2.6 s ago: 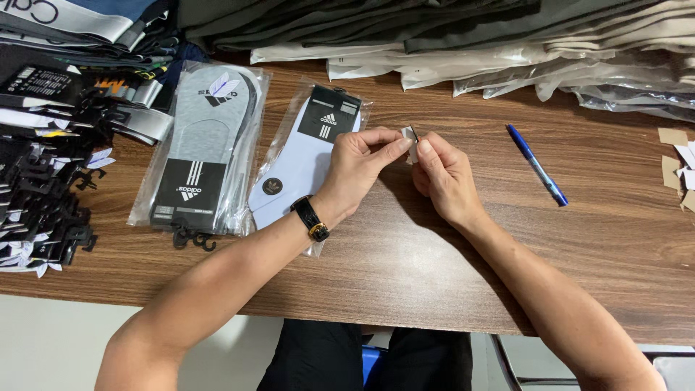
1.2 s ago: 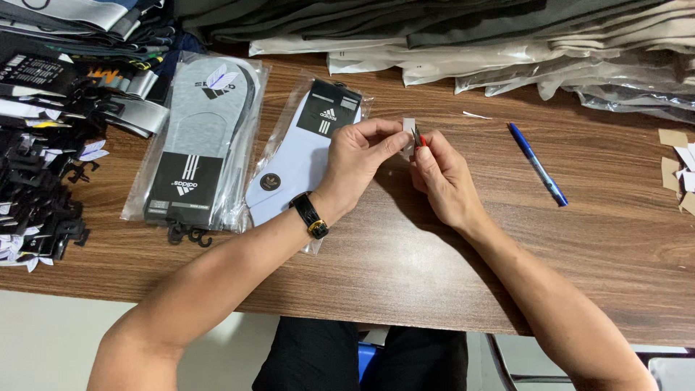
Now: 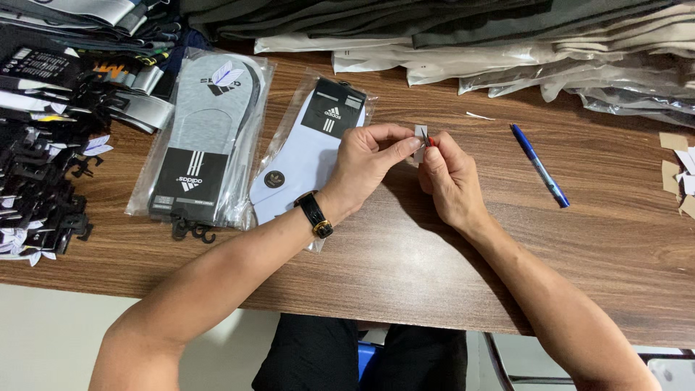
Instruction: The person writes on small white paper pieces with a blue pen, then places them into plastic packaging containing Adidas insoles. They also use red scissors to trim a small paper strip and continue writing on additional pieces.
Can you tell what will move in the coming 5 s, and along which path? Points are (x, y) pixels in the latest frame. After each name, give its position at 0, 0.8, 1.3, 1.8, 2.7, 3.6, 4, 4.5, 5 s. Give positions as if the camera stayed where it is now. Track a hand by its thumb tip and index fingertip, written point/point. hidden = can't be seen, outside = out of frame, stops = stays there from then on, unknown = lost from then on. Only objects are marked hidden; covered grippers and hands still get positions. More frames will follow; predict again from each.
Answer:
small white paper cutout: (420, 141) (421, 142) (421, 143) (421, 151) (419, 159) (406, 132) (419, 142) (414, 141) (410, 132)
red thread snips: (431, 142) (431, 142) (432, 142) (432, 143) (432, 144) (486, 106) (455, 135) (465, 135) (433, 137)
left hand: (415, 145)/(419, 140) (415, 145)/(420, 139) (416, 144)/(421, 138) (419, 150)/(425, 147) (420, 154)/(424, 150) (404, 133)/(404, 125) (414, 144)/(416, 136) (417, 148)/(424, 135) (411, 139)/(419, 126)
right hand: (431, 151)/(421, 161) (435, 149)/(424, 164) (435, 148)/(428, 167) (437, 149)/(430, 165) (440, 148)/(443, 173) (494, 100)/(467, 119) (439, 137)/(434, 158) (441, 139)/(433, 142) (437, 147)/(426, 159)

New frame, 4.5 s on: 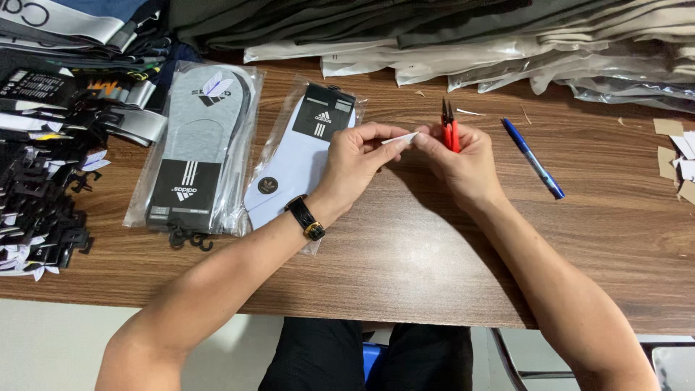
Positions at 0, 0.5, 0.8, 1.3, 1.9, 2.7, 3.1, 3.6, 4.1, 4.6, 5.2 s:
small white paper cutout: (400, 138) (395, 129) (396, 131) (396, 132) (379, 119) (389, 129) (389, 131) (388, 132) (391, 128) (392, 131) (392, 135)
red thread snips: (450, 129) (418, 133) (417, 134) (416, 133) (417, 137) (419, 143) (415, 142) (412, 140) (413, 133) stops
left hand: (403, 144)/(409, 131) (396, 136)/(404, 123) (398, 138)/(407, 124) (399, 139)/(406, 124) (384, 125)/(388, 115) (393, 134)/(397, 126) (394, 136)/(397, 127) (395, 136)/(400, 128) (398, 137)/(403, 130) (399, 138)/(406, 133) (402, 141)/(407, 137)
right hand: (426, 134)/(419, 138) (423, 142)/(413, 155) (423, 140)/(413, 157) (426, 138)/(422, 163) (417, 120)/(420, 84) (424, 134)/(412, 157) (422, 133)/(412, 161) (420, 134)/(415, 161) (425, 133)/(420, 162) (426, 133)/(423, 162) (429, 135)/(428, 163)

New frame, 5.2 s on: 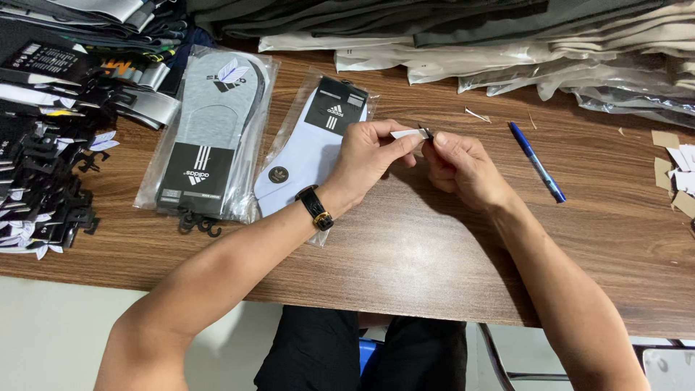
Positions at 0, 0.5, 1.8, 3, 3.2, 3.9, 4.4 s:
small white paper cutout: (407, 134) (410, 139) (413, 130) (422, 146) (420, 149) (415, 159) (413, 153)
red thread snips: (430, 136) (434, 142) (477, 110) (456, 135) (455, 135) (464, 125) (414, 101)
left hand: (416, 139)/(422, 136) (420, 145)/(423, 148) (409, 137)/(418, 137) (419, 152)/(426, 140) (419, 154)/(425, 134) (413, 154)/(412, 153) (416, 158)/(414, 151)
right hand: (443, 135)/(440, 164) (444, 141)/(447, 168) (484, 104)/(466, 131) (433, 140)/(433, 151) (431, 141)/(432, 150) (445, 130)/(435, 130) (413, 104)/(409, 88)

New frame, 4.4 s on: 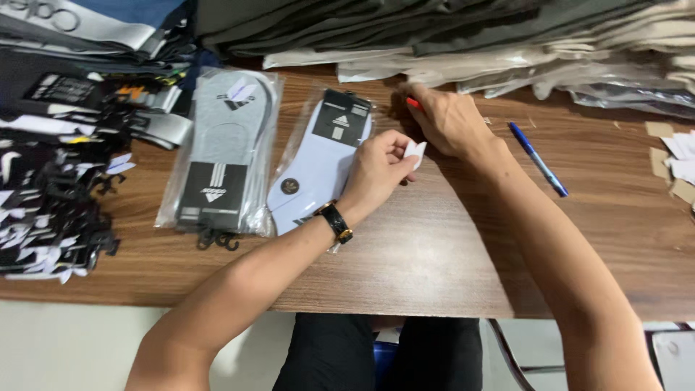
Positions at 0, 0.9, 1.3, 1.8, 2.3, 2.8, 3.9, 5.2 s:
small white paper cutout: (415, 153) (425, 169) (423, 174) (422, 174) (417, 180) (428, 175) (423, 165) (423, 166)
red thread snips: (414, 103) (599, 158) stops
blue pen: (539, 160) (536, 142) (473, 145) (530, 132) (543, 164) (517, 144) (485, 151) (483, 149)
left hand: (418, 157)/(416, 151) (425, 172)/(422, 167) (426, 174)/(420, 171) (424, 173)/(419, 172) (402, 170)/(411, 173) (416, 226)/(434, 187) (415, 223)/(426, 177) (414, 226)/(426, 178)
right hand: (412, 106)/(408, 91) (535, 152)/(556, 149) (465, 142)/(470, 123) (537, 136)/(545, 133) (521, 196)/(526, 146) (512, 140)/(490, 148) (446, 166)/(456, 163) (445, 163)/(455, 161)

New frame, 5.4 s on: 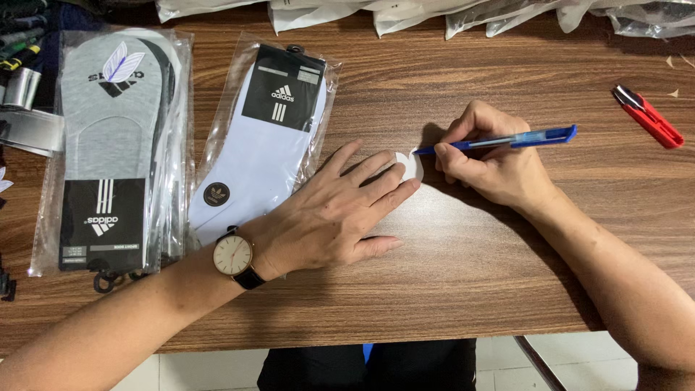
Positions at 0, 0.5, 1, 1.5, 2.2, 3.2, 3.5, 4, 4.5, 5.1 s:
blue pen: (495, 142) (497, 140) (506, 132) (500, 137) (505, 139) (503, 149) (501, 153) (495, 156) (496, 146) (496, 152)
right hand: (440, 149)/(453, 148) (440, 145)/(456, 144) (452, 136)/(465, 137) (444, 143)/(457, 143) (450, 152)/(463, 150) (448, 169)/(463, 166) (445, 172)/(460, 170) (443, 178)/(457, 174) (442, 154)/(454, 152) (441, 160)/(454, 159)

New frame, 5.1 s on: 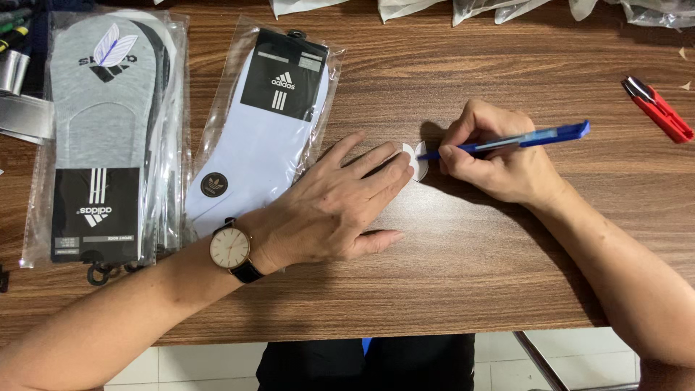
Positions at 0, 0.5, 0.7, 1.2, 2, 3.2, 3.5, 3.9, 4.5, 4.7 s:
blue pen: (504, 143) (505, 148) (518, 135) (506, 140) (506, 139) (507, 137) (506, 136) (504, 139) (508, 143) (503, 145)
left hand: (400, 242)/(406, 172) (399, 240)/(405, 173) (398, 239)/(407, 174) (398, 245)/(398, 193) (399, 246)/(401, 190) (399, 247)/(405, 181) stops
right hand: (446, 151)/(460, 150) (448, 170)/(462, 168) (460, 151)/(470, 153) (448, 157)/(461, 153) (449, 152)/(462, 149) (448, 140)/(463, 140) (446, 141)/(461, 141) (442, 144)/(459, 144) (447, 139)/(462, 141) (441, 144)/(457, 145)

